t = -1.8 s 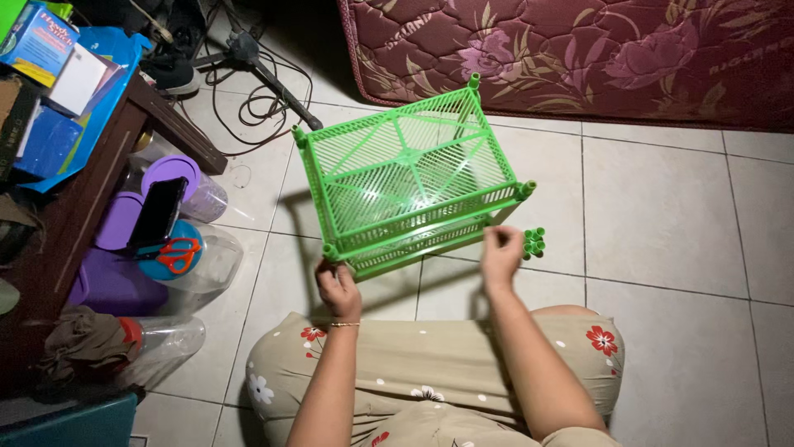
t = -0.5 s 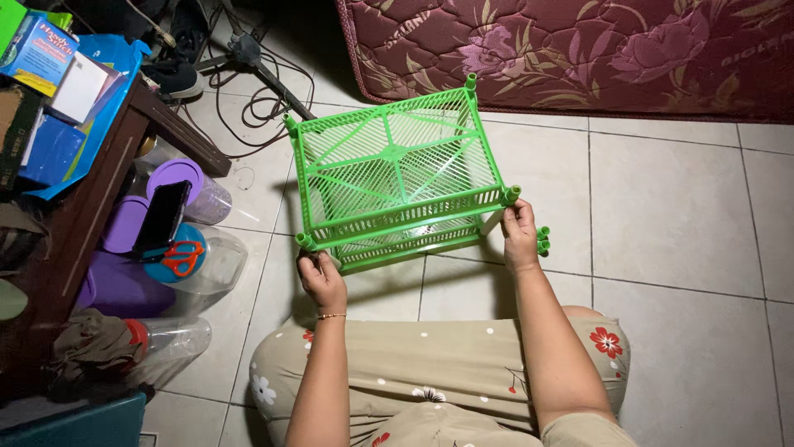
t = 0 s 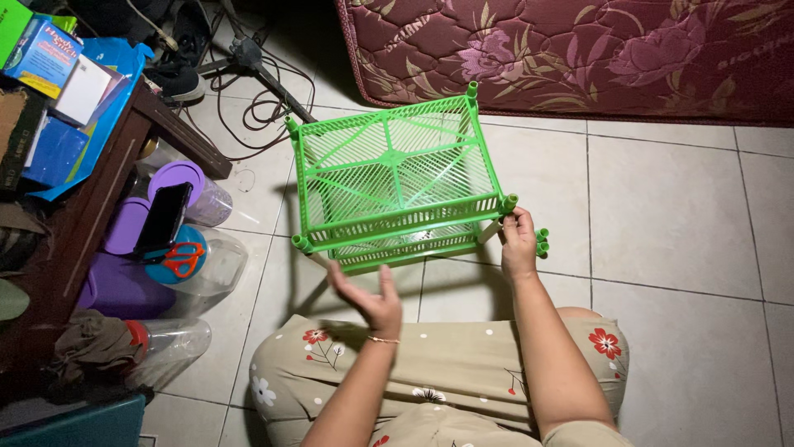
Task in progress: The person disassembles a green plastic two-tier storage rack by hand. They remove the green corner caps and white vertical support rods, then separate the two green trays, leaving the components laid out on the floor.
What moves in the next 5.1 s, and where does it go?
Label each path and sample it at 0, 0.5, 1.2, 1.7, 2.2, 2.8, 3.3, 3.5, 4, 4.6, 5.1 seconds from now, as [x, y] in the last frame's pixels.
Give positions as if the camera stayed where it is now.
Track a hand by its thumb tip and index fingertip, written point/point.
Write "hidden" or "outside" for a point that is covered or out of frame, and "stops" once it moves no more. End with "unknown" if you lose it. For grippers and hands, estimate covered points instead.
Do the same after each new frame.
green plastic tray with notched end: [395, 168] [380, 183] [358, 192] [369, 186] [370, 187] [368, 184] [372, 191] [371, 190] [364, 188] [393, 174] [377, 190]
green plastic slotted tray: [399, 216] [388, 224] [373, 230] [378, 228] [376, 226] [376, 225] [377, 229] [376, 228] [372, 228] [395, 228] [393, 250]
white support rod: [319, 258] [290, 240] hidden hidden hidden hidden hidden hidden hidden hidden hidden
white support rod: [494, 227] [469, 280] hidden hidden [330, 294] [327, 293] [325, 303] [323, 303] [314, 300] [314, 254] [310, 229]
white support rod: hidden hidden hidden hidden hidden hidden hidden hidden hidden [413, 307] [369, 335]
left hand: [383, 268]/[335, 264] [384, 244]/[357, 242] [321, 246]/[316, 226] [303, 217]/[313, 206] [299, 208]/[308, 201] [300, 203]/[309, 197] [298, 207]/[299, 204] [274, 233]/[276, 236] [375, 284]/[383, 278] [348, 260]/[353, 257] [298, 256]/[307, 253]
right hand: [510, 217]/[506, 212] [467, 275]/[465, 266] [480, 241]/[488, 219] [466, 262]/[454, 249] [455, 269]/[445, 260] [459, 262]/[447, 258] [454, 254]/[438, 251] [453, 257]/[437, 252] [451, 259]/[435, 262] [411, 316]/[406, 297] [497, 213]/[504, 195]

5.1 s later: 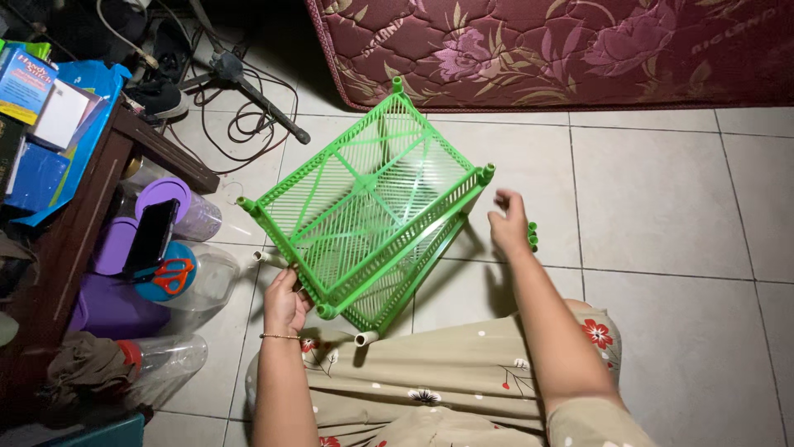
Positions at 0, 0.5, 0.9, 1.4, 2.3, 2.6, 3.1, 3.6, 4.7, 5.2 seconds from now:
green plastic tray with notched end: [367, 196] [400, 186] [404, 184] [402, 193] [398, 215] [399, 213] [394, 196] [405, 185] [643, 110] [560, 138]
left hand: [293, 267]/[302, 263] [304, 233]/[313, 231] [307, 226]/[314, 223] [309, 248]/[318, 242] [315, 281]/[319, 269] [318, 281]/[322, 269] [312, 271]/[321, 267] [305, 263]/[316, 260] [325, 270]/[334, 252] [323, 308]/[334, 296]
right hand: [488, 211]/[494, 193] [505, 211]/[510, 200] [522, 215]/[517, 203] [527, 211]/[525, 200] [528, 220]/[521, 210] [529, 218]/[517, 206] [545, 207]/[515, 209] [585, 177]/[539, 178] [770, 189]/[747, 185] [539, 157]/[551, 141]

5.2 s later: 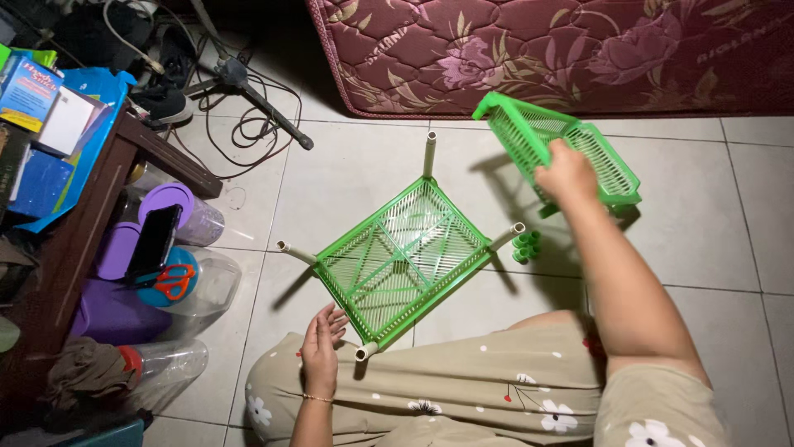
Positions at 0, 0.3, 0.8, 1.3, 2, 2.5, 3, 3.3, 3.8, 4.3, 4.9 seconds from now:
green plastic tray with notched end: [561, 151] [549, 149] [536, 165] [522, 166] stops
green plastic slotted tray: [401, 262] [401, 262] [401, 262] [369, 244] [364, 232] stops
white support rod: [506, 237] [506, 237] [479, 255] [456, 269] [454, 251] [452, 246] [456, 246] [455, 247] [456, 246] [459, 243] [469, 233]
white support rod: [296, 253] [296, 253] [296, 253] [272, 190] [267, 180] stops
white support rod: [366, 351] [366, 351] [358, 350] [279, 300] [274, 287] stops
left hand: [320, 319]/[332, 306] [325, 345]/[337, 322] [368, 350]/[356, 335] [289, 297]/[269, 293] [392, 296]/[366, 260] stops
right hand: [539, 168]/[552, 152] [487, 167]/[500, 157] [461, 176]/[464, 171] [492, 222]/[488, 212] [442, 261]/[446, 246] [438, 255]/[452, 252] [440, 258]/[455, 250] [450, 259]/[450, 253] [444, 261]/[455, 251] [447, 260]/[456, 253] [454, 246]/[466, 240]

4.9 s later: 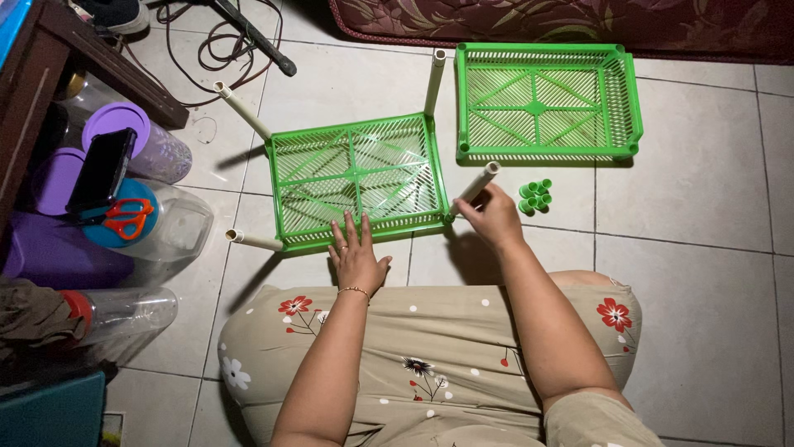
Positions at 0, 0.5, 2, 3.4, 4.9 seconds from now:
green plastic slotted tray: [357, 181] [358, 182] [348, 198] [342, 168] [342, 169]
white support rod: [475, 187] [487, 212] hidden [489, 211] [489, 211]
white support rod: [434, 83] [434, 83] [455, 158] [418, 217] [420, 218]
white support rod: [243, 110] [243, 110] [280, 84] [372, 42] [372, 42]
white support rod: [254, 240] [254, 240] [217, 197] [248, 69] [248, 69]
left hand: [390, 259]/[363, 213] [389, 260]/[363, 214] [401, 268]/[354, 219] [388, 252]/[381, 215] [387, 251]/[381, 216]
right hand: [458, 201]/[472, 194] [481, 228]/[497, 226] [448, 202]/[467, 166] [420, 229]/[412, 216] [419, 232]/[415, 219]

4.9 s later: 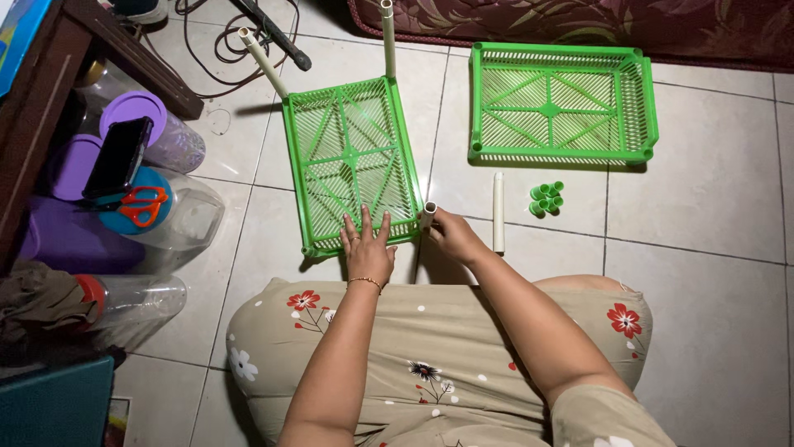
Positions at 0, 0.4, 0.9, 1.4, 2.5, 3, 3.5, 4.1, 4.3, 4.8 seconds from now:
white support rod: [428, 216] [424, 214] [427, 211] [424, 211] [424, 209] [446, 186] [506, 188] [496, 209] [494, 212] [494, 221]
right hand: [426, 230]/[422, 217] [427, 228]/[425, 218] [428, 226]/[429, 218] [426, 227]/[422, 216] [427, 229]/[421, 216] [426, 216]/[435, 209] [504, 228]/[515, 224] [508, 240]/[512, 234] [512, 230]/[518, 226] [611, 282]/[620, 283]

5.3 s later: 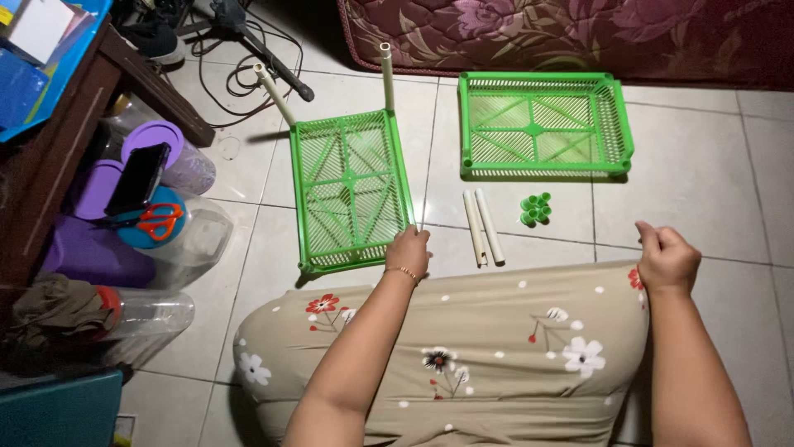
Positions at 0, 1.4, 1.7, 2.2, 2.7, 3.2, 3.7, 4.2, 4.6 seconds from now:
green plastic slotted tray: [352, 189] [333, 191] [345, 195] [346, 192] [354, 184] stops
white support rod: [474, 228] [479, 210] [481, 199] stops
white support rod: [490, 227] [491, 210] [492, 210] stops
white support rod: [387, 77] [421, 124] [444, 147] [451, 178] [449, 197] stops
white support rod: [275, 96] [320, 74] [356, 79] [392, 84] [421, 88] stops
left hand: [424, 249]/[422, 241] [349, 244]/[349, 224] [346, 255]/[357, 234] [331, 240]/[336, 236] [385, 253]/[366, 211] [390, 258]/[374, 211] stops
right hand: [636, 224]/[638, 242] [484, 231]/[501, 215] [468, 213]/[482, 192] [447, 207]/[460, 180] [449, 210]/[444, 194] [449, 207]/[449, 199] [453, 214]/[447, 198] stops

